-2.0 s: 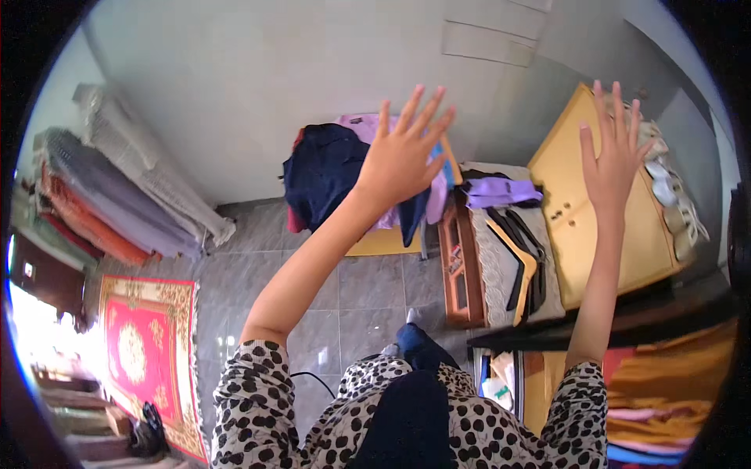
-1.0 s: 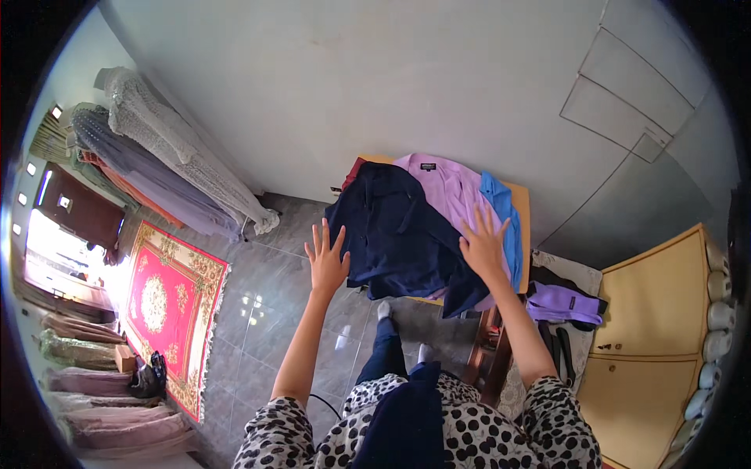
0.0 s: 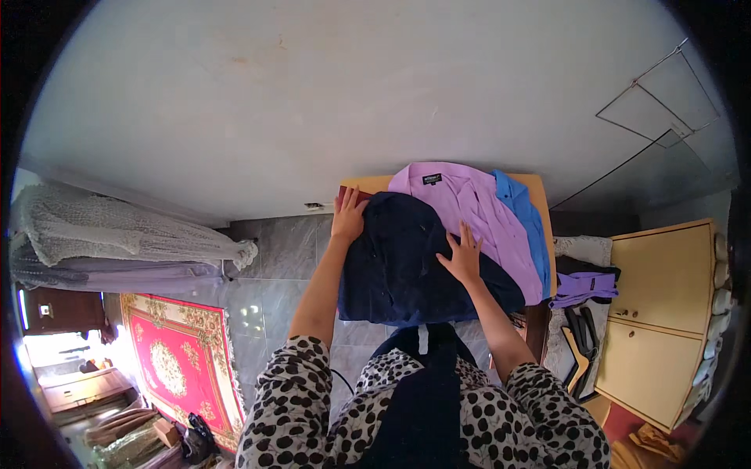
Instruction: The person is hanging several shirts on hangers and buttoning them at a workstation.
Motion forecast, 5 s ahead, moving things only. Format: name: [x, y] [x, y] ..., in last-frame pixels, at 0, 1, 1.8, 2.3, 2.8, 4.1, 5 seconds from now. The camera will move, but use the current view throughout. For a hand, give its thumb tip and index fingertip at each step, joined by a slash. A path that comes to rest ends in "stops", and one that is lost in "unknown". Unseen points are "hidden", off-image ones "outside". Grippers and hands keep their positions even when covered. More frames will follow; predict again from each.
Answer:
navy blue shirt: [406, 260] [415, 259] [426, 261] [431, 267] [432, 263] [516, 334] [511, 308]
left hand: [359, 217]/[365, 197] [378, 197]/[373, 194] [400, 239]/[402, 215] [413, 242]/[411, 227] [404, 238]/[404, 230] [450, 442]/[397, 446] [471, 371]/[413, 376]
right hand: [440, 254]/[448, 232] [456, 225]/[461, 222] [459, 248]/[470, 233] [456, 239]/[464, 231] [468, 242]/[467, 234] [682, 328]/[685, 330] [663, 307]/[670, 304]

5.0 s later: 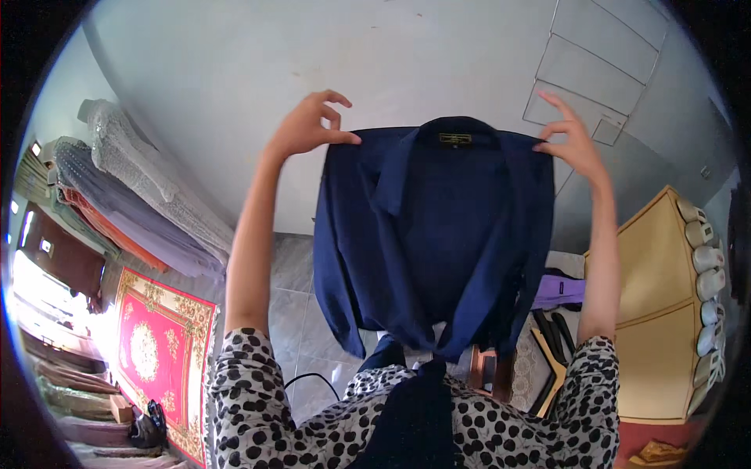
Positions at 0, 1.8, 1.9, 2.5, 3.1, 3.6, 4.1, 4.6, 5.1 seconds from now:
navy blue shirt: [440, 229] [421, 256] stops
light wooden hanger: [568, 369] [568, 369] [568, 369] [568, 369] [568, 369] [572, 379] [581, 314] [448, 192] [456, 182]
left hand: [356, 141]/[325, 137] [435, 242]/[432, 223] [440, 242]/[440, 222] [524, 300]/[544, 292] [543, 365]/[564, 364] [560, 358]/[566, 358] [552, 310]/[561, 302] [418, 202]/[422, 187] [386, 183]/[369, 167]
right hand: [539, 145]/[545, 140] [438, 242]/[442, 227] [443, 241]/[449, 226] [535, 310]/[550, 302] [558, 392]/[573, 393] [563, 388]/[576, 388] [579, 330]/[590, 325] [459, 204]/[468, 194] [456, 190]/[465, 181]

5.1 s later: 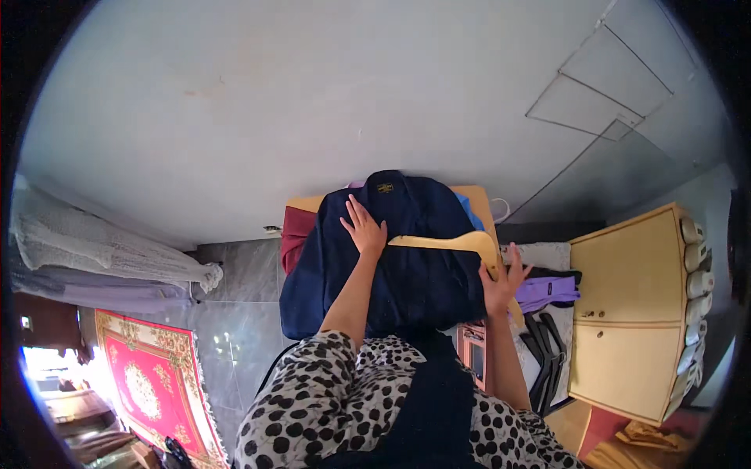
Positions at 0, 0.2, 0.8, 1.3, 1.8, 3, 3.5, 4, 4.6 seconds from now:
navy blue shirt: [397, 260] [397, 260] [363, 273] [377, 270] [383, 272] [396, 261] [407, 262] [419, 251] [443, 243]
light wooden hanger: [481, 243] [490, 235] [424, 210] [420, 225] [403, 219] [411, 231] [426, 227] [511, 187] [622, 269]
left hand: [382, 223]/[357, 203] [366, 220]/[350, 206] [406, 222]/[386, 204] [384, 247]/[369, 212] [366, 251]/[364, 246] [375, 268]/[374, 252] [405, 264]/[399, 255] [408, 298]/[399, 265] [545, 367]/[535, 346]
right hand: [485, 262]/[497, 253] [493, 255]/[505, 248] [435, 229]/[447, 220] [419, 238]/[430, 226] [454, 238]/[468, 223] [473, 261]/[478, 246] [490, 226]/[495, 210] [548, 203]/[561, 193] [640, 273]/[665, 263]

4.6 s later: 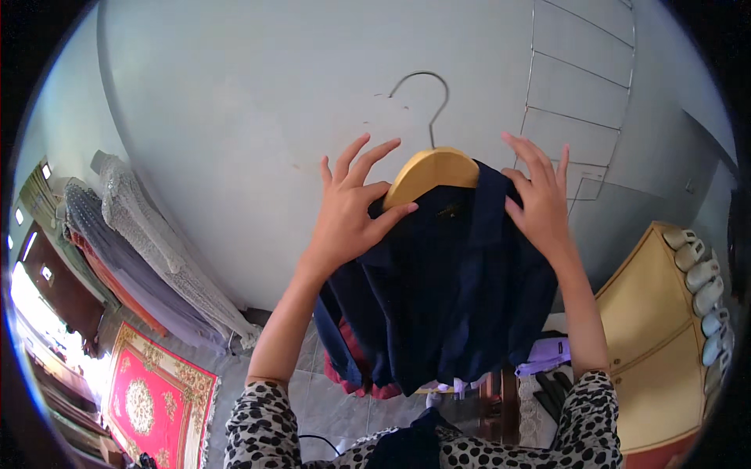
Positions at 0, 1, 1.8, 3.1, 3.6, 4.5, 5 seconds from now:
navy blue shirt: [437, 287] [469, 339] [531, 299] [467, 260] [437, 274] [415, 347] [410, 332]
light wooden hanger: [437, 166] [493, 181] [560, 96] [560, 93] [543, 124] [451, 240] [418, 271]
left hand: [408, 210]/[394, 194] [347, 217]/[316, 209] [371, 214]/[367, 158] [198, 263]/[192, 257] [187, 288]/[180, 273] [363, 292]/[361, 260] [379, 289]/[375, 282]
right hand: [509, 197]/[505, 172] [502, 198]/[524, 186] [577, 105]/[576, 86] [575, 96]/[573, 86] [562, 137]/[562, 124] [457, 253]/[472, 240] [422, 273]/[429, 266]

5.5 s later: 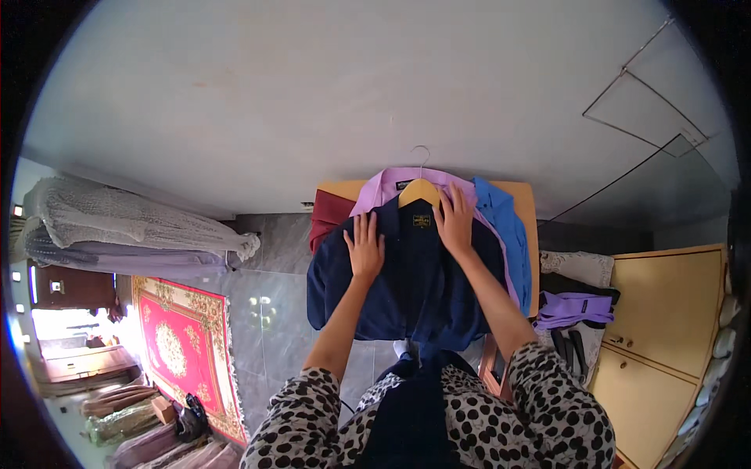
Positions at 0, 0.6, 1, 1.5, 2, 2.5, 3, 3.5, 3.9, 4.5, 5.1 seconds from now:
left hand: [382, 236]/[373, 214] [395, 263]/[383, 241] [396, 258]/[384, 236] [403, 242]/[411, 229] [406, 240]/[407, 231] [411, 233]/[413, 227] [414, 217]/[410, 208] [412, 225]/[410, 214] [412, 234]/[407, 222] [411, 235]/[410, 226] [408, 229]/[405, 223]

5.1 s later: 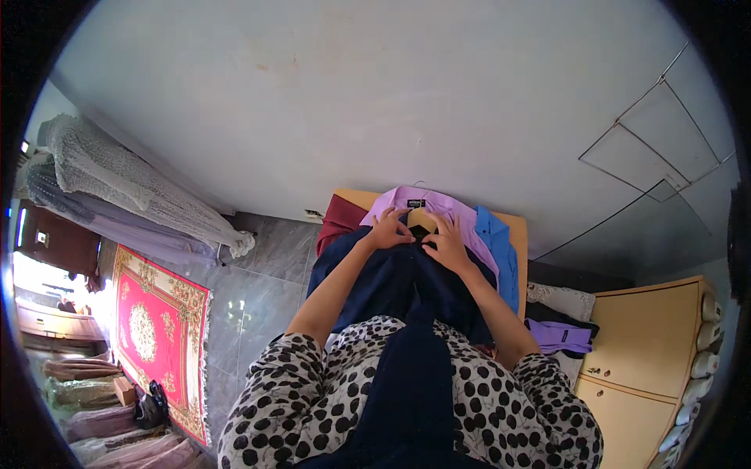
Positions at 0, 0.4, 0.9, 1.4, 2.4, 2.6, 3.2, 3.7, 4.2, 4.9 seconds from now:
left hand: [412, 244]/[409, 239] [414, 243]/[413, 240] [419, 240]/[414, 238] [418, 244]/[414, 238] [415, 245]/[416, 240] [418, 250]/[416, 242] [401, 270]/[402, 258] [405, 279]/[406, 266] [412, 266]/[408, 261] [406, 276]/[405, 272]
right hand: [425, 248]/[427, 242] [425, 245]/[427, 242] [420, 245]/[424, 244] [421, 245]/[423, 239] [427, 243]/[425, 238] [426, 243]/[425, 240] [428, 267]/[426, 260] [422, 270]/[427, 266] [427, 271]/[428, 269] [420, 274]/[423, 272]

